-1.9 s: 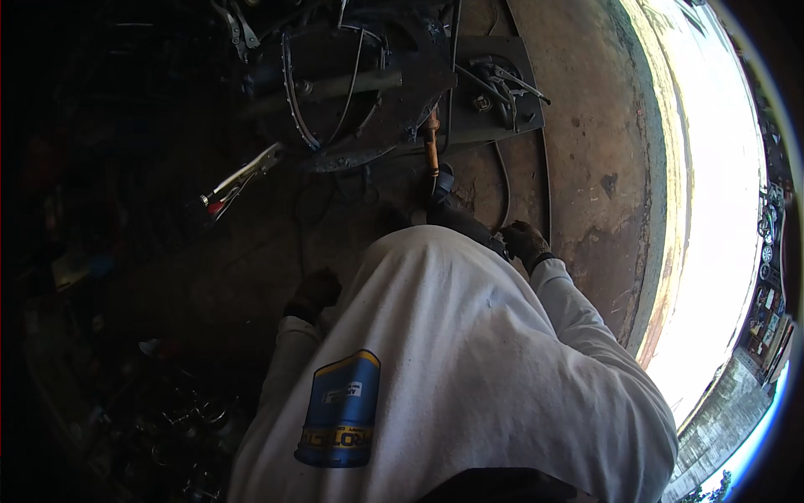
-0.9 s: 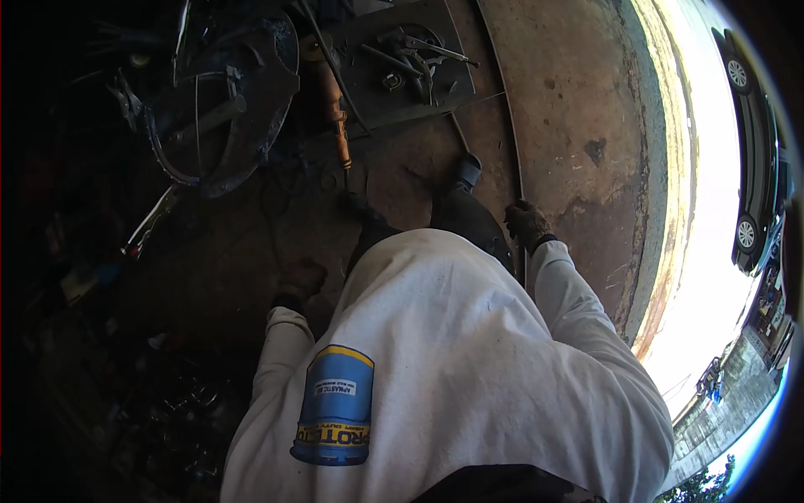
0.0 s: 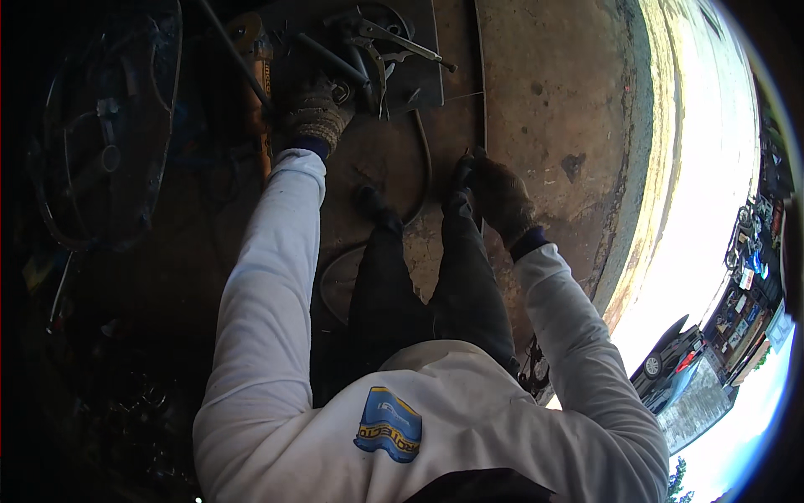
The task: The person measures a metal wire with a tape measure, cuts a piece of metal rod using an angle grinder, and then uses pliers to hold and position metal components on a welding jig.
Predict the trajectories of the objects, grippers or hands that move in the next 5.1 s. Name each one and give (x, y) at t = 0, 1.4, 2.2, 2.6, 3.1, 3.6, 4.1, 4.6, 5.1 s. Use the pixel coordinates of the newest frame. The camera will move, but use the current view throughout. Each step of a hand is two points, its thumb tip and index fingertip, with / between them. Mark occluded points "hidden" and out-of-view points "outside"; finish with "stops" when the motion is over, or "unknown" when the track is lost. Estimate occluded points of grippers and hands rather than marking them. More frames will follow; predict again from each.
black and yellow tape measure: (339, 92) (452, 188) (452, 137) (428, 136) (425, 135) (476, 143) (438, 145) stops
long thin metal rod: (462, 96) (462, 96) (462, 96) (462, 96) (457, 104) (464, 133) stops
left hand: (359, 101)/(324, 68) (440, 194)/(446, 179) (452, 153)/(447, 133) (429, 148)/(425, 137) (422, 144)/(420, 138) (464, 159)/(461, 144) (438, 152)/(429, 144) (434, 147)/(424, 141) (432, 146)/(422, 141)
right hand: (470, 174)/(469, 160) (484, 170)/(472, 157) (461, 128)/(456, 126) (457, 113)/(451, 115) (458, 104)/(455, 108) (477, 141)/(470, 143) (504, 130)/(497, 132) stops

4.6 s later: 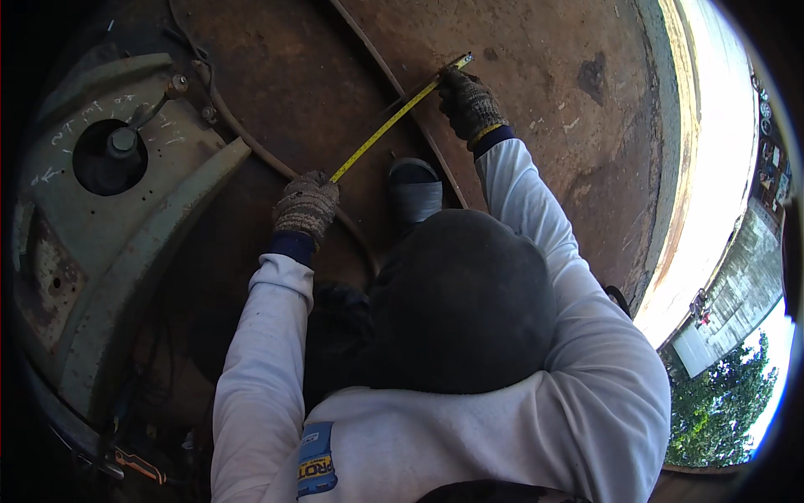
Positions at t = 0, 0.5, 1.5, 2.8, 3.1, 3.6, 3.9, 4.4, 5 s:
black and yellow tape measure: (323, 186) (324, 185) (326, 171) (327, 170) (328, 169) (328, 168) (328, 168) (335, 172) (374, 179)
small white chalk piece: hidden hidden hidden hidden hidden hidden hidden (455, 88) (469, 64)
left hand: (332, 184)/(318, 177) (330, 182)/(317, 176) (330, 169)/(321, 167) (329, 170)/(321, 166) (329, 169)/(319, 164) (330, 169)/(320, 165) (332, 169)/(322, 165) (333, 170)/(328, 166) (385, 193)/(381, 191)
right hand: (449, 68)/(439, 81) (440, 72)/(433, 84) (433, 62)/(420, 53) (377, 116)/(369, 105) (374, 116)/(366, 103) (375, 114)/(364, 100) (377, 113)/(360, 96) (459, 92)/(454, 85) (522, 75)/(467, 55)

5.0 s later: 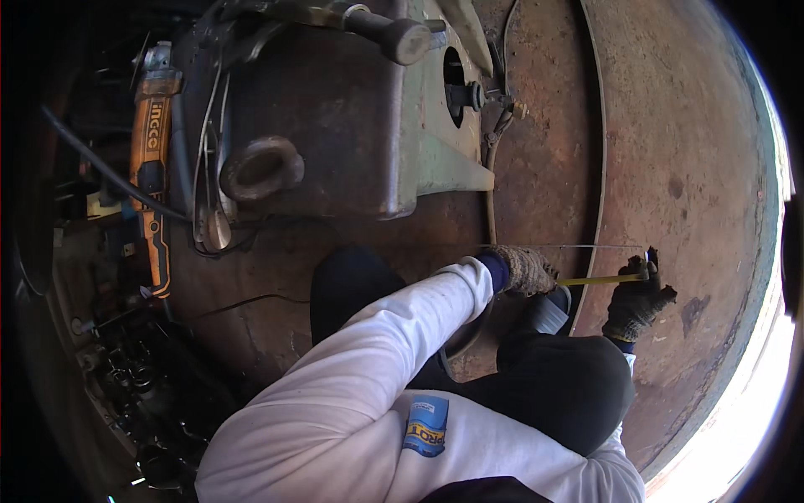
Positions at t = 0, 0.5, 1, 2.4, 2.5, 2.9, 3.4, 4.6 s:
black and yellow tape measure: (548, 280) (542, 323) hidden hidden hidden hidden hidden hidden
orange angle grinder: (152, 157) (152, 157) (152, 157) (137, 202) (127, 238) (191, 363) (317, 315) (627, 232)
long thin metal rod: (528, 245) (528, 245) (528, 245) (528, 245) (528, 245) (514, 242) (577, 234) hidden
small white chalk piece: (649, 258) (653, 221) hidden hidden hidden hidden hidden hidden
left hand: (550, 295)/(543, 292) (500, 387)/(545, 338) (218, 101)/(192, 67) (147, 186)/(144, 178) (129, 226)/(130, 220) (204, 370)/(170, 342) (330, 370)/(297, 289) (632, 268)/(626, 228)
right hand: (672, 284)/(651, 251) (656, 237)/(658, 197) outside (610, 189)/(612, 169) (588, 229)/(592, 201) (587, 249)/(582, 229) (619, 231)/(620, 229) (593, 325)/(598, 292)

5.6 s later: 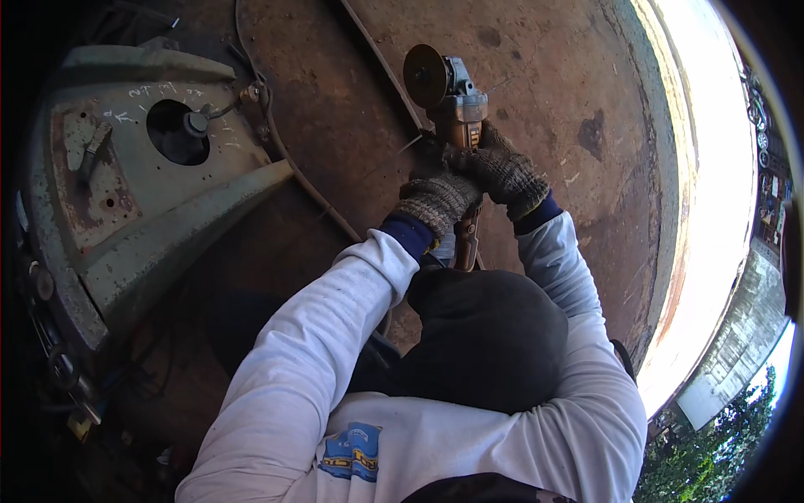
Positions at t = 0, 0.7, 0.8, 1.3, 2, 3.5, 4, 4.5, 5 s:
orange angle grinder: (461, 136) (516, 148) (520, 157) (506, 169) (497, 169) (494, 164) (495, 167) (493, 162) (493, 169)
left hand: (490, 184)/(472, 154) (369, 186)/(356, 171) (361, 192)/(349, 181) (361, 200)/(355, 191) stops
right hand: (448, 154)/(455, 124) (498, 154)/(504, 140) (501, 163)/(511, 147) (488, 185)/(501, 158) (483, 186)/(495, 150) (476, 183)/(489, 148) (482, 189)/(494, 151) (477, 183)/(489, 145) (477, 192)/(495, 153)

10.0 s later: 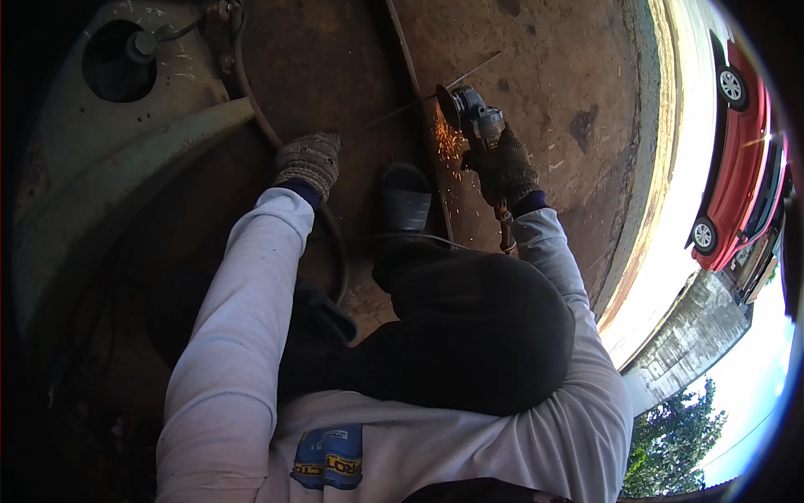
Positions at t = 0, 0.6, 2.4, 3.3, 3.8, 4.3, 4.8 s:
orange angle grinder: (489, 138) (489, 138) (468, 71) hidden hidden hidden hidden
long thin metal rod: (394, 113) (390, 114) (287, 124) stops
short thin metal rod piece: (477, 68) (477, 68) (477, 68) (477, 68) (477, 68) (477, 68) (526, 103)
left hand: (324, 152)/(329, 144) (324, 151)/(326, 144) (421, 189)/(398, 168) unknown
right hand: (466, 158)/(485, 123) (466, 160)/(484, 134) (514, 58)/(456, 28) outside (470, 26)/(430, 11) (475, 63)/(444, 44) (507, 106)/(492, 107)

